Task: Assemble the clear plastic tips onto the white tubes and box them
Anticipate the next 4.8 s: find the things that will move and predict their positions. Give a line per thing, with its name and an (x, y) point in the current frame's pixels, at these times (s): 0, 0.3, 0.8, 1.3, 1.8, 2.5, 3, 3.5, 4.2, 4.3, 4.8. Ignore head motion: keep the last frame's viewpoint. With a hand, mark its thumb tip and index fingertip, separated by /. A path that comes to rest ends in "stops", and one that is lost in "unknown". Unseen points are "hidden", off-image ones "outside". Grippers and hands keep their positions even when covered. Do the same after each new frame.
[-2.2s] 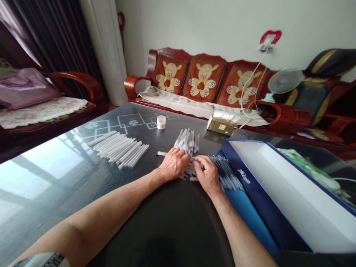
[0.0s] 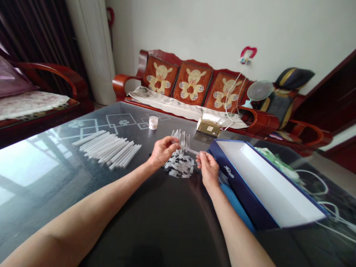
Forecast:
white plastic pen tube: (185, 148) (179, 156) (174, 157) (174, 159) (169, 154) (162, 145) (156, 143) (89, 131) (87, 139) (87, 139) hidden
left hand: (179, 144)/(178, 142) (183, 159)/(179, 158) (184, 158)/(180, 158) (188, 158)/(184, 164) (183, 150)/(179, 156) (166, 140)/(167, 142) (162, 141)/(162, 140) (108, 125)/(107, 127) (122, 128)/(123, 130) (128, 129)/(130, 130) (171, 136)/(171, 137)
right hand: (202, 152)/(200, 152) (196, 154)/(197, 154) (190, 153)/(190, 154) (194, 153)/(193, 152) (208, 152)/(207, 149) (202, 161)/(198, 158) (196, 159)/(193, 155) (194, 159)/(191, 156) stops

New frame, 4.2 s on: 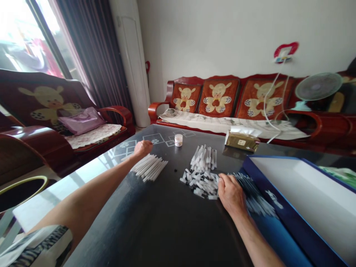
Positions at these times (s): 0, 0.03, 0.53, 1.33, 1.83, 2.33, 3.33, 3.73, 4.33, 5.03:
white plastic pen tube: hidden hidden (193, 156) (185, 168) (191, 170) (191, 172) (191, 172) (190, 172) (190, 172) (187, 171)
left hand: (153, 147)/(154, 148) (158, 147)/(159, 148) (195, 152)/(195, 154) (188, 169)/(193, 167) (196, 173)/(199, 169) (207, 179)/(204, 176) (206, 178)/(202, 176) (205, 178)/(201, 176) (204, 178)/(200, 177) (204, 179)/(203, 174)
right hand: (221, 178)/(218, 175) (221, 178)/(218, 175) (222, 178)/(218, 175) (222, 178)/(219, 172) (216, 177)/(213, 177) (213, 177)/(211, 179) (213, 178)/(211, 177) (212, 179)/(211, 174) (211, 179)/(209, 178) (209, 181)/(204, 176)

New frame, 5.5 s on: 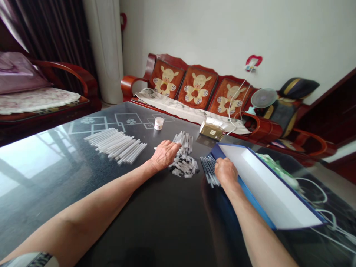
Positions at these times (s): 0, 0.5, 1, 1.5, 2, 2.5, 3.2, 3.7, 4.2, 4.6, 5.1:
white plastic pen tube: (169, 150) (178, 145) (182, 152) (177, 160) (171, 156) (167, 153) (147, 152) stops
left hand: (176, 150)/(181, 147) (177, 134)/(175, 131) (178, 150)/(178, 149) (186, 160)/(182, 160) (180, 150)/(178, 157) (175, 148)/(175, 150) (151, 150)/(150, 149) (170, 140)/(169, 140) (173, 140)/(174, 140) (172, 142)/(171, 141) (169, 139)/(169, 137)
right hand: (217, 163)/(215, 165) (196, 155)/(192, 154) (195, 155)/(196, 155) (192, 153)/(193, 156) (209, 154)/(209, 151) (189, 161)/(190, 156) (189, 160)/(188, 158) stops

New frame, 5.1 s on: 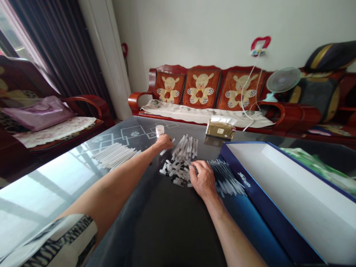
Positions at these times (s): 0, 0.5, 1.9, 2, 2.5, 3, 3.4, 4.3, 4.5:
white plastic pen tube: (167, 146) (160, 159) (169, 163) (169, 164) (169, 164) (169, 163) (169, 164) (171, 163) (171, 161)
left hand: (170, 146)/(171, 144) (168, 157)/(169, 155) (181, 168)/(176, 166) (180, 168)/(176, 166) (180, 168)/(176, 166) (180, 168)/(176, 167) (181, 167)/(175, 168) (184, 169)/(184, 167) (185, 168)/(185, 165)

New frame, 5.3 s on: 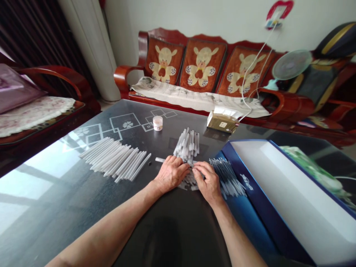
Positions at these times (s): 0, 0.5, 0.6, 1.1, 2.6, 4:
white plastic pen tube: (174, 164) (174, 163) (173, 163) (170, 161) (169, 162) (178, 154)
left hand: (190, 171)/(189, 167) (188, 168)/(188, 165) (188, 168)/(188, 164) (186, 166)/(186, 163) (186, 166)/(185, 164) (190, 177)/(199, 175)
right hand: (196, 171)/(194, 169) (194, 170)/(192, 168) (194, 168)/(191, 167) (192, 166)/(190, 165) (191, 167)/(189, 166) (211, 164)/(209, 159)

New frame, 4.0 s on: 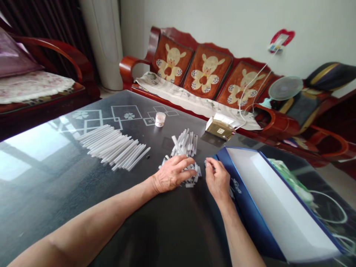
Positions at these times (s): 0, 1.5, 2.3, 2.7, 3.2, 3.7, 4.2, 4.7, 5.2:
white plastic pen tube: (178, 150) (172, 157) (171, 157) (173, 159) (173, 161) (171, 158) (171, 158) (168, 156) (168, 156)
left hand: (188, 173)/(196, 172) (182, 159)/(178, 157) (181, 159)/(179, 155) (184, 161)/(182, 158) (184, 162)/(184, 159) (179, 157)/(183, 154) (181, 158)/(182, 154) (177, 155)/(177, 151) (177, 155)/(177, 151)
right hand: (207, 164)/(205, 160) (188, 155)/(186, 156) (187, 154)/(186, 155) (190, 156)/(188, 153) (191, 157)/(188, 155) (190, 152)/(190, 154) (194, 152)/(193, 151) (195, 158)/(191, 155) (204, 157)/(197, 156)

